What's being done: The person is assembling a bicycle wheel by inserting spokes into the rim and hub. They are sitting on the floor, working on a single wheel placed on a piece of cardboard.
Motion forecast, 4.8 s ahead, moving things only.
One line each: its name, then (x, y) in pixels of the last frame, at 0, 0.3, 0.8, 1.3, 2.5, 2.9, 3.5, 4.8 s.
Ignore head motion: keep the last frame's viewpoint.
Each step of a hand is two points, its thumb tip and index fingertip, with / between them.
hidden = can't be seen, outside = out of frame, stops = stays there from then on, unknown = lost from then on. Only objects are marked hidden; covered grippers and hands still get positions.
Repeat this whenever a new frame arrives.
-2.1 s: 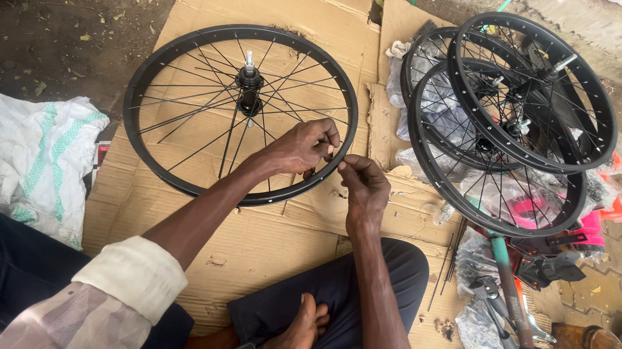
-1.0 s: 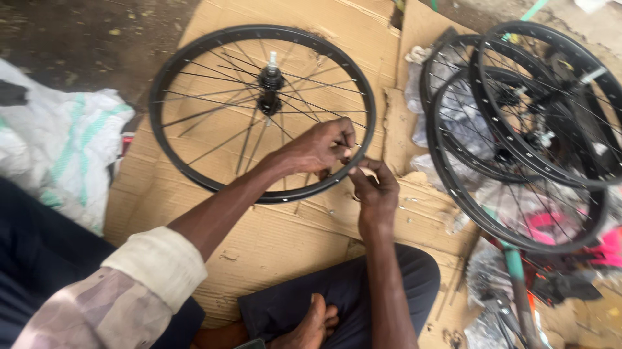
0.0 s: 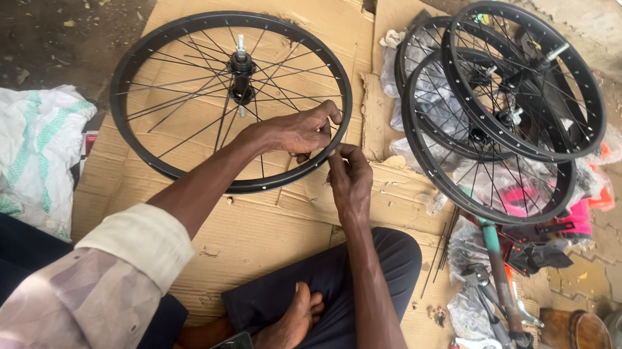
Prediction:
left hand: (327, 144)/(330, 124) (326, 145)/(337, 121) (328, 147)/(334, 119) (264, 93)/(272, 62) (233, 92)/(240, 96) (263, 107)/(267, 107) (296, 147)/(303, 145) (306, 154)/(306, 141)
right hand: (330, 151)/(330, 154) (306, 211)/(320, 202) (309, 199)/(308, 196) (308, 186)/(304, 183) (308, 171)/(302, 173) (310, 165)/(305, 167) (315, 156)/(310, 152) (309, 165)/(315, 169)

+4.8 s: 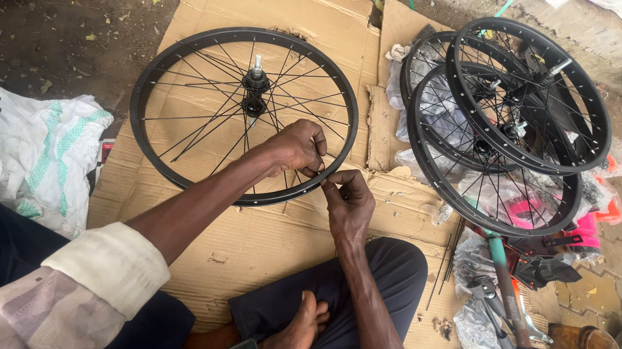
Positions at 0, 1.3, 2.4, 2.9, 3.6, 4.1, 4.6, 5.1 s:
left hand: (321, 168)/(320, 156) (322, 170)/(331, 152) (324, 169)/(336, 146) (322, 164)/(327, 153) (341, 157)/(332, 154) (329, 140)/(335, 142) (330, 145)/(333, 141) (335, 147)/(334, 143)
right hand: (324, 179)/(330, 183) (323, 174)/(323, 176) (323, 177)/(323, 177) (319, 180)/(329, 173) (366, 178)/(359, 169) (358, 160)/(357, 153) (334, 162)/(339, 159) (338, 159)/(344, 161)

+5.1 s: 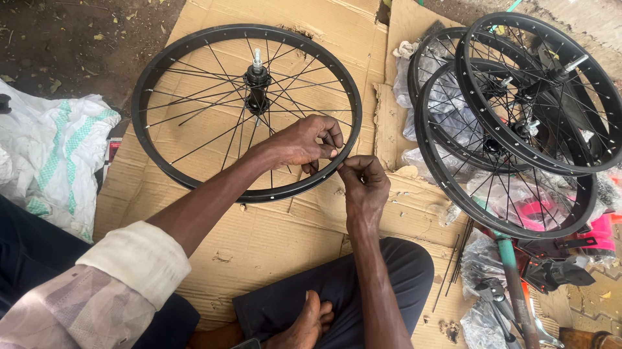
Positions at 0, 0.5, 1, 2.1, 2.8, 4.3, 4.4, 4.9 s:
black spoked bicycle wheel: (247, 112) (246, 112) (245, 110) (227, 92) (244, 118) (245, 122) stops
left hand: (336, 152)/(336, 147) (334, 153)/(336, 148) (325, 151)/(333, 147) (303, 131)/(310, 129) (331, 163)/(339, 145) (270, 117)/(256, 96) (257, 109)/(240, 101) (270, 120)/(268, 124)
right hand: (340, 164)/(346, 166) (342, 166)/(349, 168) (339, 163)/(348, 166) (315, 147)/(322, 143) (333, 169)/(331, 170) (333, 173)/(330, 173) (331, 173)/(329, 176) (328, 179)/(333, 174)

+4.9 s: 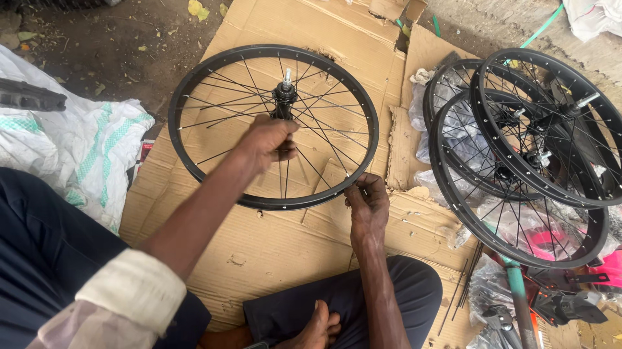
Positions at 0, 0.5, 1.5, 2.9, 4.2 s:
left hand: (298, 125)/(295, 129) (287, 135)/(287, 129) (343, 145)/(317, 131) (345, 141)/(323, 139) (353, 171)/(357, 146)
right hand: (349, 185)/(354, 180) (355, 177)/(359, 170) (378, 173)/(376, 177) (357, 173)/(358, 171) (353, 176)/(359, 169)

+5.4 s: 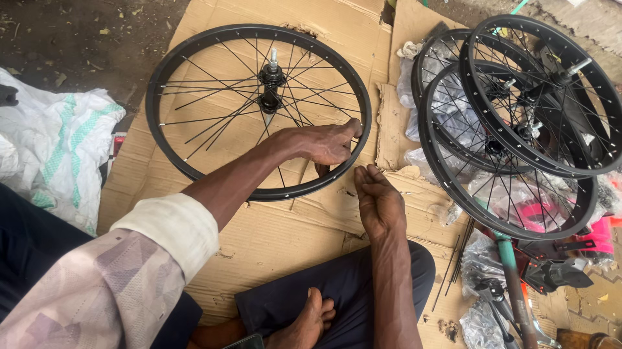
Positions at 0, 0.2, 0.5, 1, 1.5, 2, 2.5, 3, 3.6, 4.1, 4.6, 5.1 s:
black spoked bicycle wheel: (259, 111) (261, 113) (261, 112) (261, 112) (258, 109) (256, 108) (256, 106) (253, 105) (250, 102) (247, 99) (246, 101) (252, 103)
left hand: (344, 154)/(353, 136) (349, 156)/(357, 137) (352, 155)/(361, 129) (351, 177)/(347, 151) (335, 151)/(339, 147) (335, 158)/(339, 147) (333, 156)/(339, 147) (329, 149)/(335, 143) (330, 152)/(334, 140) (328, 146)/(332, 135) (329, 143)/(332, 135) (339, 142)/(344, 127)
right hand: (367, 180)/(366, 165) (373, 171)/(367, 167) (356, 171)/(354, 175) (357, 156)/(354, 161) (357, 165)/(357, 160) (331, 174)/(336, 176) (341, 168)/(345, 171) (334, 169)/(347, 163) (333, 162)/(350, 158) (335, 155)/(348, 152) (335, 156)/(349, 146) (341, 155)/(345, 151)

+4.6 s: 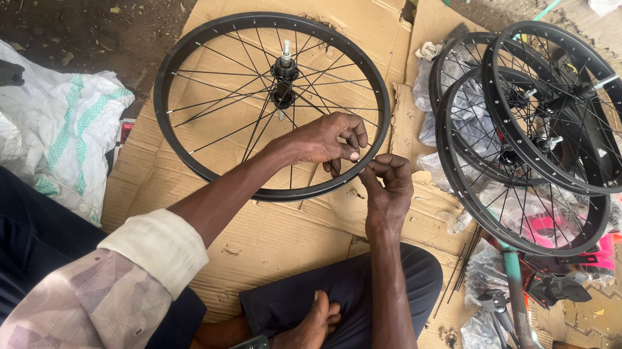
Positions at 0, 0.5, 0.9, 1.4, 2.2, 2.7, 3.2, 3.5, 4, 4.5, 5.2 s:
black spoked bicycle wheel: (272, 106) (279, 109) (284, 111) (282, 112) (282, 116) (282, 116) (280, 116) (279, 113) (275, 115) (268, 112) (273, 109)
left hand: (357, 156)/(360, 148) (367, 156)/(372, 139) (374, 158)/(382, 137) (368, 157)/(377, 136) (368, 162)/(379, 136) (296, 119)/(286, 96) (308, 110)/(298, 101) (329, 133)/(315, 124) (345, 143)/(317, 117) (343, 137)/(340, 140) (349, 130)/(344, 134)
right hand: (361, 169)/(377, 160) (369, 169)/(373, 166) (372, 173)/(376, 170) (372, 170)/(370, 169) (371, 175)/(371, 172) (367, 176)/(370, 173) (373, 168)/(377, 164) (373, 165)/(377, 156) (411, 191)/(413, 183) (398, 208)/(396, 211) (417, 181)/(417, 175)

